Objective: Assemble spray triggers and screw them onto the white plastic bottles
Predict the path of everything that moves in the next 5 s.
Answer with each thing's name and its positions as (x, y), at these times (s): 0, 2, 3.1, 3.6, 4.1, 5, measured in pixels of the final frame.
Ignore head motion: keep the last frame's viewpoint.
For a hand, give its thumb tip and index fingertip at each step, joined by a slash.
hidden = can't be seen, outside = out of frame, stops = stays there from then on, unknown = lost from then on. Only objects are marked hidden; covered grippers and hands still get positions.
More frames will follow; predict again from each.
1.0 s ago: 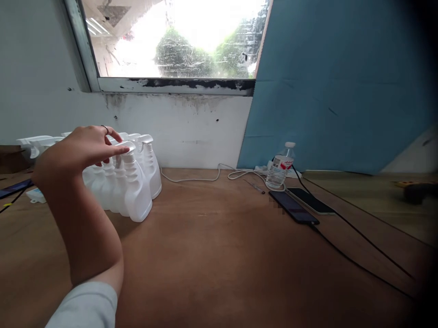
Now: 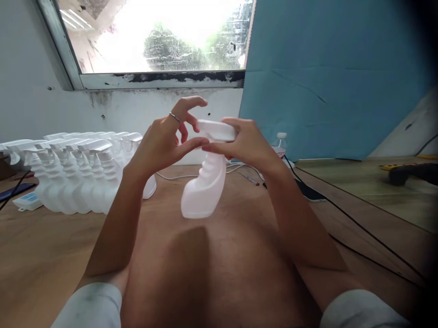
white plastic bottle: (205, 190) (200, 156) (209, 153) stops
white spray trigger head: (215, 132) outside (231, 200) (207, 195) (200, 197) (202, 197)
thin white dip tube: hidden (342, 152) (313, 237) (276, 214) (271, 208) (271, 208)
slim metal pick tool: (251, 179) (251, 179) (251, 179) hidden hidden (236, 175)
left hand: (208, 145)/(204, 110) (200, 149)/(195, 150) (226, 176)/(222, 181) (210, 189)/(211, 192) (204, 182)/(203, 192) (205, 182)/(203, 192)
right hand: (204, 147)/(218, 143) (421, 68)/(378, 83) (240, 198)/(240, 205) (240, 185)/(238, 183) (249, 185)/(248, 182) (248, 171)/(245, 173)

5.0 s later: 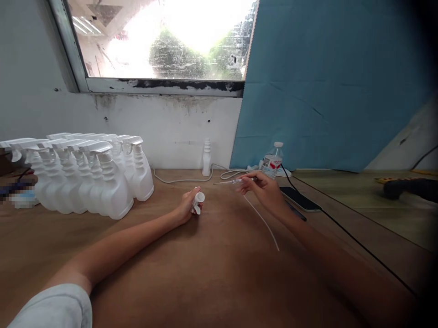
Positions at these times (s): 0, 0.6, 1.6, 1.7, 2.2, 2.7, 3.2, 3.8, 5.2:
white spray trigger head: (198, 202) (202, 205) (205, 210) (203, 209) (199, 207) (196, 203) (200, 202) (209, 202) (216, 196)
slim metal pick tool: (231, 182) (226, 202) (229, 209) (227, 212) (224, 214) (213, 214) (215, 210) (218, 207) (240, 201)
left hand: (201, 187)/(199, 197) (206, 190)/(202, 200) (211, 197)/(206, 205) (210, 196)/(205, 204) (205, 191)/(201, 201) (200, 187)/(197, 197) (200, 186)/(200, 196) (209, 194)/(211, 200) (218, 186)/(209, 184)
right hand: (243, 178)/(241, 180) (228, 200)/(232, 203) (224, 211)/(230, 215) (222, 212)/(229, 216) (220, 213)/(223, 222) (215, 218)/(218, 225) (219, 215)/(217, 219) (225, 214)/(212, 196) (246, 205)/(233, 194)

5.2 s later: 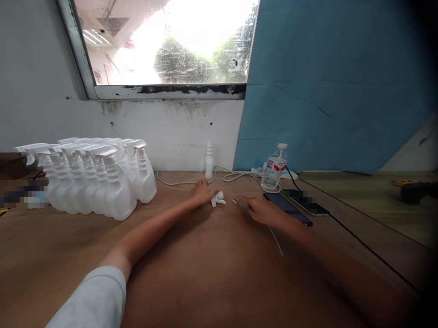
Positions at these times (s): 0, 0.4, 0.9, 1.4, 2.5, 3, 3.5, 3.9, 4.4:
white plastic bottle: (145, 179) (145, 179) (150, 177) (202, 183) (222, 169) (201, 177) (189, 163) (203, 159) (202, 161)
white spray trigger head: (136, 145) (143, 144) (150, 142) (216, 137) (280, 96) (365, 72) (427, 60) (371, 67) hidden
thin white dip tube: hidden hidden hidden hidden hidden (288, 141) (347, 158) (320, 164) hidden
slim metal pick tool: (243, 204) (244, 197) (235, 192) (231, 138) (295, 119) (280, 136) (344, 133) (328, 142) hidden
left hand: (221, 189)/(211, 186) (151, 124)/(143, 124) (147, 143)/(153, 135) (211, 135)/(215, 122) (222, 161)/(227, 158) (207, 166)/(209, 176) (188, 163)/(186, 162) (202, 164)/(199, 163) (196, 163)/(197, 167)
right hand: (249, 208)/(236, 196) (249, 203)/(237, 193) (233, 194)/(230, 196) (208, 146)/(218, 147) (270, 118)/(258, 120) (362, 104)/(329, 85) outside/(395, 76) (383, 72)/(347, 86) unknown

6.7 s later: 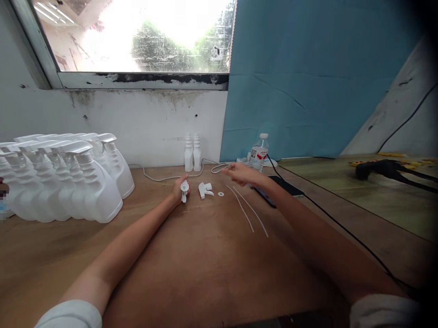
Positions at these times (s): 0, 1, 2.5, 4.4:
slim metal pick tool: (224, 170) (198, 189) (194, 188) (223, 188)
right hand: (223, 170)/(226, 174) (204, 193)/(203, 196) (204, 192)/(195, 188) (227, 195)/(221, 189)

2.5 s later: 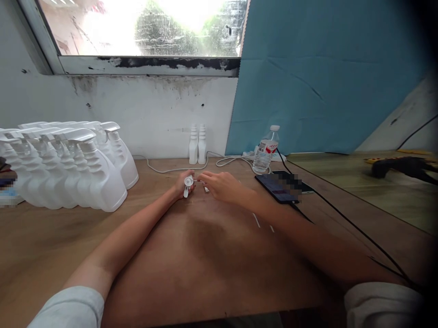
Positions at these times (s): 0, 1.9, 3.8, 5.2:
white plastic bottle: (106, 181) (106, 181) (109, 186) (231, 182)
white spray trigger head: (81, 138) (81, 138) (102, 136) (265, 114)
slim metal pick tool: (200, 180) (229, 181) (237, 157) (281, 103)
right hand: (210, 184)/(200, 181) (233, 189)/(226, 183) (235, 159)/(226, 153) (250, 123)/(257, 129)

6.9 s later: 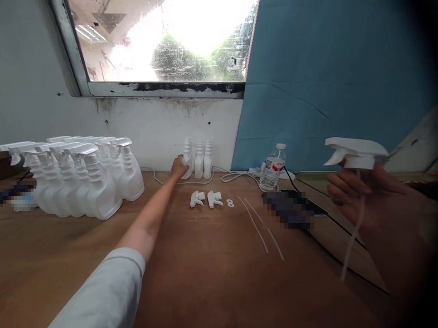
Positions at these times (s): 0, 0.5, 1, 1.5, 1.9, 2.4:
white spray trigger head: hidden (340, 158) (252, 191) (214, 238) stops
thin white dip tube: hidden (338, 230) (296, 269) (282, 292) (290, 296) (290, 296)
left hand: (187, 161)/(184, 156) (195, 167)/(187, 157) (209, 196)/(210, 196) (223, 228)/(215, 226) (222, 224)/(216, 229) (222, 223)/(217, 227)

